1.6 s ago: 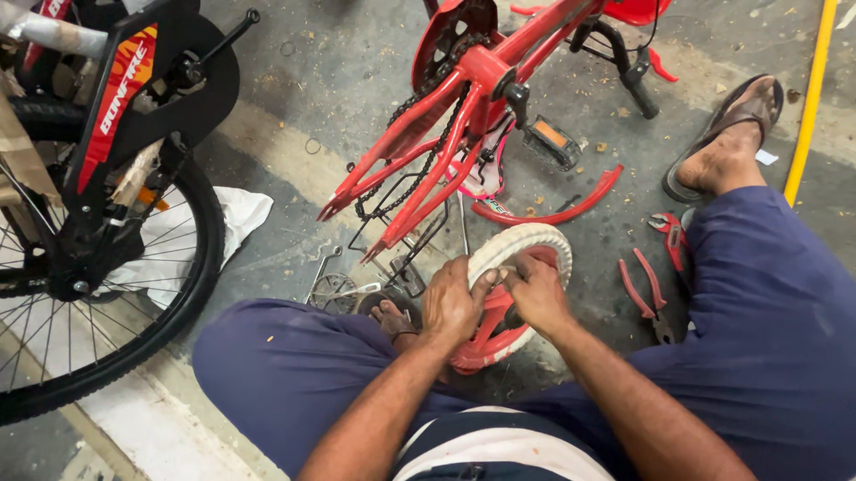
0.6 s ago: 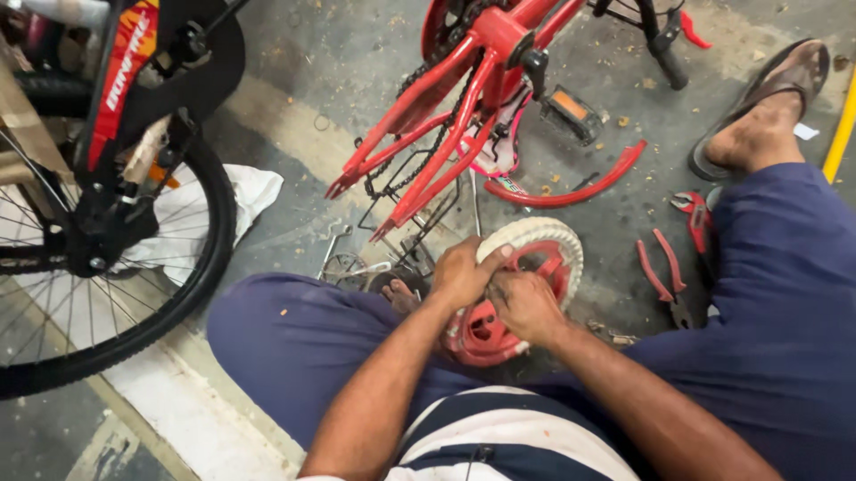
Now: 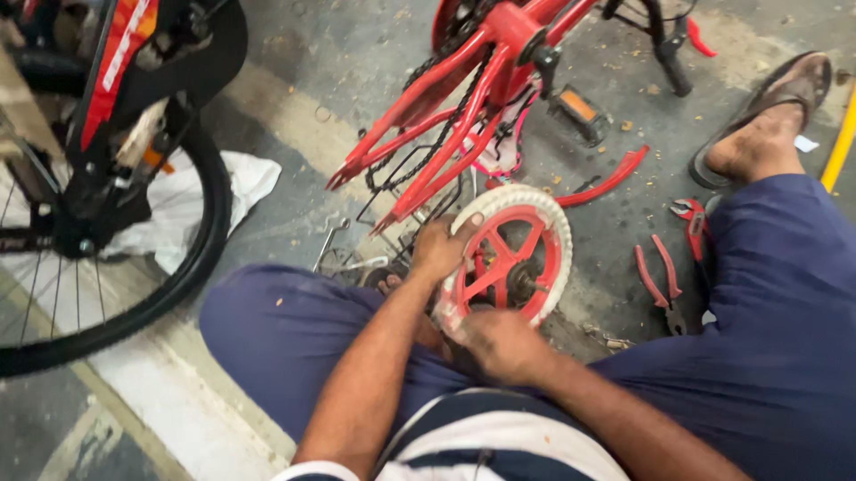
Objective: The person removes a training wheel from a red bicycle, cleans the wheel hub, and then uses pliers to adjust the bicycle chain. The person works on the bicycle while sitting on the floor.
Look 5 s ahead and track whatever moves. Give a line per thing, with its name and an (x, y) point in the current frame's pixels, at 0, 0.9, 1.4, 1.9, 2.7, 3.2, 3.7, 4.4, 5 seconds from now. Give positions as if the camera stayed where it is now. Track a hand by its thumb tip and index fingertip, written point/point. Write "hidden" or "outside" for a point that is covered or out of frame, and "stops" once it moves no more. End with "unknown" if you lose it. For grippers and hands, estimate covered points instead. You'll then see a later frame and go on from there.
left hand: (483, 216)/(473, 222) (489, 220)/(473, 216) (494, 218)/(475, 216) (492, 217)/(477, 215) (499, 222)/(478, 221) (485, 210)/(471, 216) (476, 206)/(457, 215) (474, 212)/(465, 223) (491, 217)/(477, 222)
right hand: (468, 346)/(459, 335) (453, 349)/(445, 343) (508, 292)/(504, 264) (557, 313)/(563, 283) (495, 269)/(504, 266) (482, 325)/(470, 307) (476, 326)/(474, 315) (472, 270)/(473, 257) (486, 252)/(493, 252)

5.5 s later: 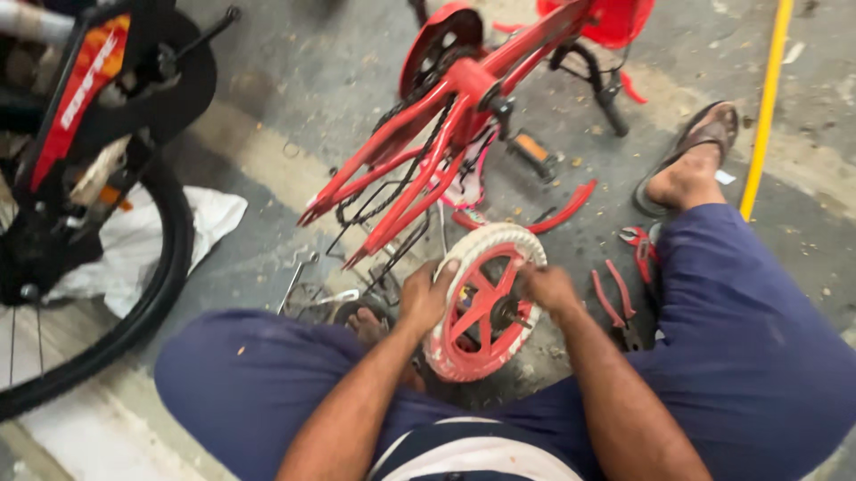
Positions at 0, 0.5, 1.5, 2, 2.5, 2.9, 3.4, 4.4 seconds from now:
small red wheel with white tire: (486, 302) (470, 314) stops
small grey scrap of sandpaper: hidden hidden (557, 246) (489, 274) hidden hidden hidden (538, 278)
right hand: (502, 255)/(508, 278) (461, 294)/(475, 285) (550, 230)/(556, 237) (471, 273)/(479, 263) (479, 268)/(486, 260) (515, 254)/(529, 225) (478, 264)/(473, 270) (439, 365)/(434, 356)

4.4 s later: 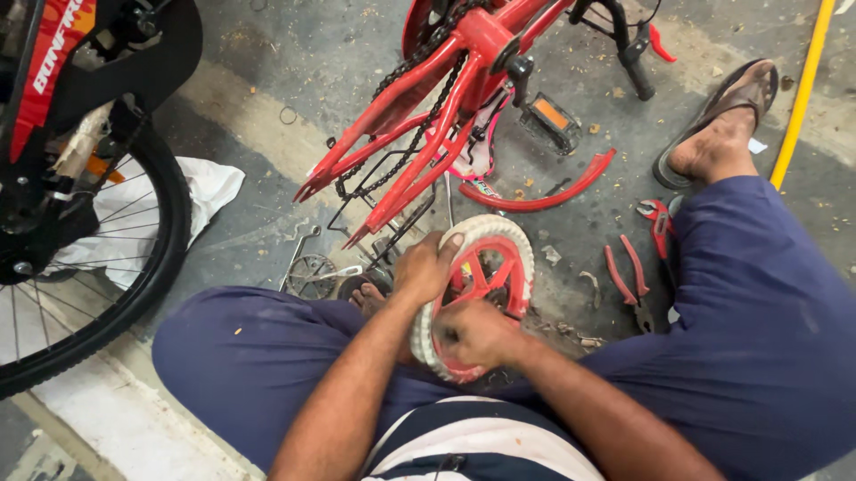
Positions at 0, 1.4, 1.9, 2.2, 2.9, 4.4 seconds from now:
small red wheel with white tire: (473, 298) (476, 263) (476, 271) (488, 275) (546, 272) (512, 266)
left hand: (461, 236)/(446, 234) (467, 242)/(445, 220) (466, 246)/(446, 225) (490, 241)/(470, 227) (508, 269)/(519, 266) (495, 257)/(492, 256)
right hand: (445, 345)/(439, 336) (468, 284)/(501, 233) (493, 277)/(507, 278) (516, 281)/(516, 277) (549, 273)/(547, 258) (527, 261)/(528, 253)

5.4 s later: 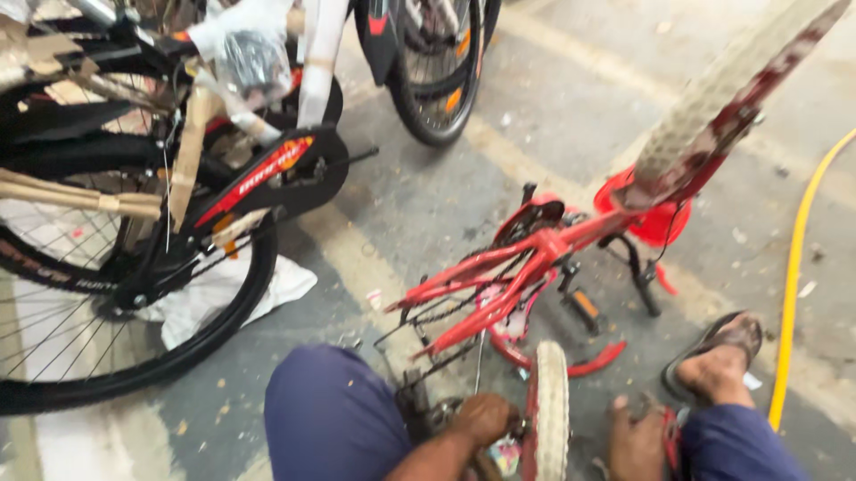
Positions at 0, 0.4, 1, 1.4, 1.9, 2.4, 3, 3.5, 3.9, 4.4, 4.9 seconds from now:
small red wheel with white tire: (547, 417) (558, 412) (642, 465) (124, 421) (179, 479) outside outside stops
left hand: (523, 421)/(521, 421) (530, 447)/(528, 435) (506, 371)/(527, 341) (186, 391)/(107, 364) (165, 450)/(123, 444) outside (187, 369)/(177, 364) (370, 289)/(375, 283) (416, 331)/(405, 329) (406, 321)/(401, 319) (405, 348)/(416, 335)
right hand: (605, 387)/(639, 362) (549, 425)/(600, 371) outside outside/(803, 443) (613, 368)/(618, 324) (580, 354)/(586, 337) (537, 371)/(546, 344) (503, 391)/(511, 361) (532, 421)/(537, 383) (529, 421)/(525, 383) (525, 425)/(520, 381)

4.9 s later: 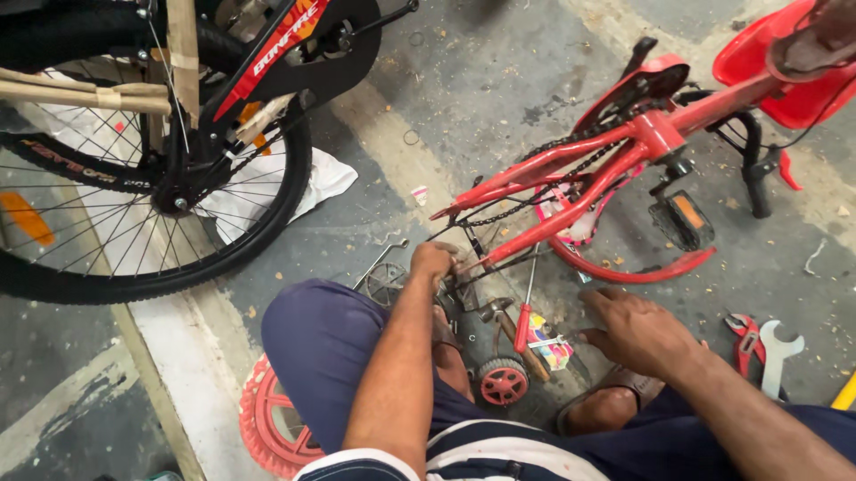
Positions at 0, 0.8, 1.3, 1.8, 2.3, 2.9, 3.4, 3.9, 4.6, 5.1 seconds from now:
thin bent black metal rod: hidden hidden hidden hidden (441, 234) (381, 254) (555, 325) (589, 329) (565, 315) (573, 319)
left hand: (454, 251)/(466, 238) (399, 230)/(407, 214) (471, 261)/(469, 246) (485, 257)/(479, 243) (439, 257)/(445, 256) (345, 268)/(348, 254) (497, 306)/(513, 299) (531, 280)/(552, 284) (531, 267)/(556, 284) (526, 265)/(552, 292)
right hand: (584, 339)/(583, 292) (592, 343)/(583, 294) (601, 359)/(598, 312) (594, 360)/(585, 316) (587, 365)/(570, 319) (579, 357)/(570, 302) (612, 325)/(627, 276) (607, 323)/(595, 308) (529, 368)/(534, 326) (527, 365)/(540, 323)

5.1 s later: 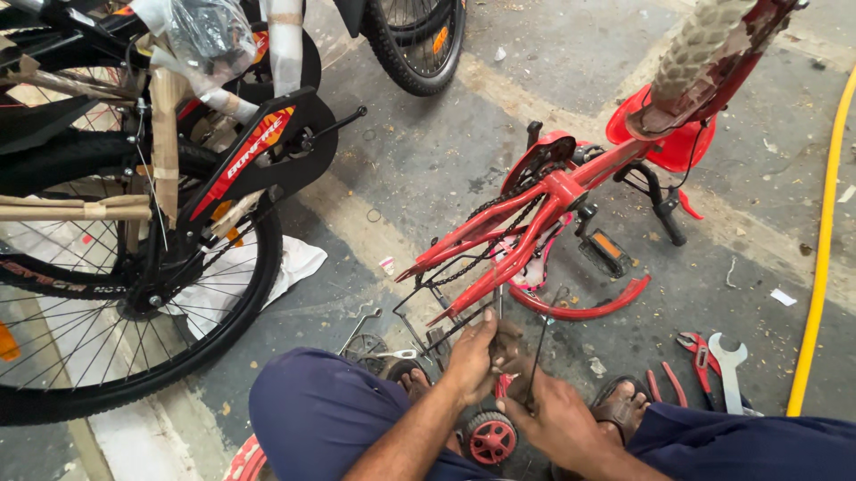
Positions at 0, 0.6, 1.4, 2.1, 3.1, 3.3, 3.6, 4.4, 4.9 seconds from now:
thin bent black metal rod: (538, 354) (562, 343) (561, 321) (554, 315) (518, 349) (519, 344) (521, 344) (554, 328) (553, 337)
left hand: (488, 312)/(515, 333) (495, 317)/(518, 330) (489, 311)/(501, 312) (487, 308)/(499, 308) (469, 300)/(459, 290) (466, 304)/(456, 295) (473, 309)/(465, 300) (479, 340)/(471, 293) (490, 367)/(513, 299)
right hand: (504, 406)/(510, 363) (506, 411)/(504, 387) (578, 332)/(581, 310) (548, 380)/(549, 348) (546, 379)/(556, 383) (549, 370)/(559, 380) (543, 364)/(557, 371) (553, 365)/(578, 375) (535, 417)/(539, 405)

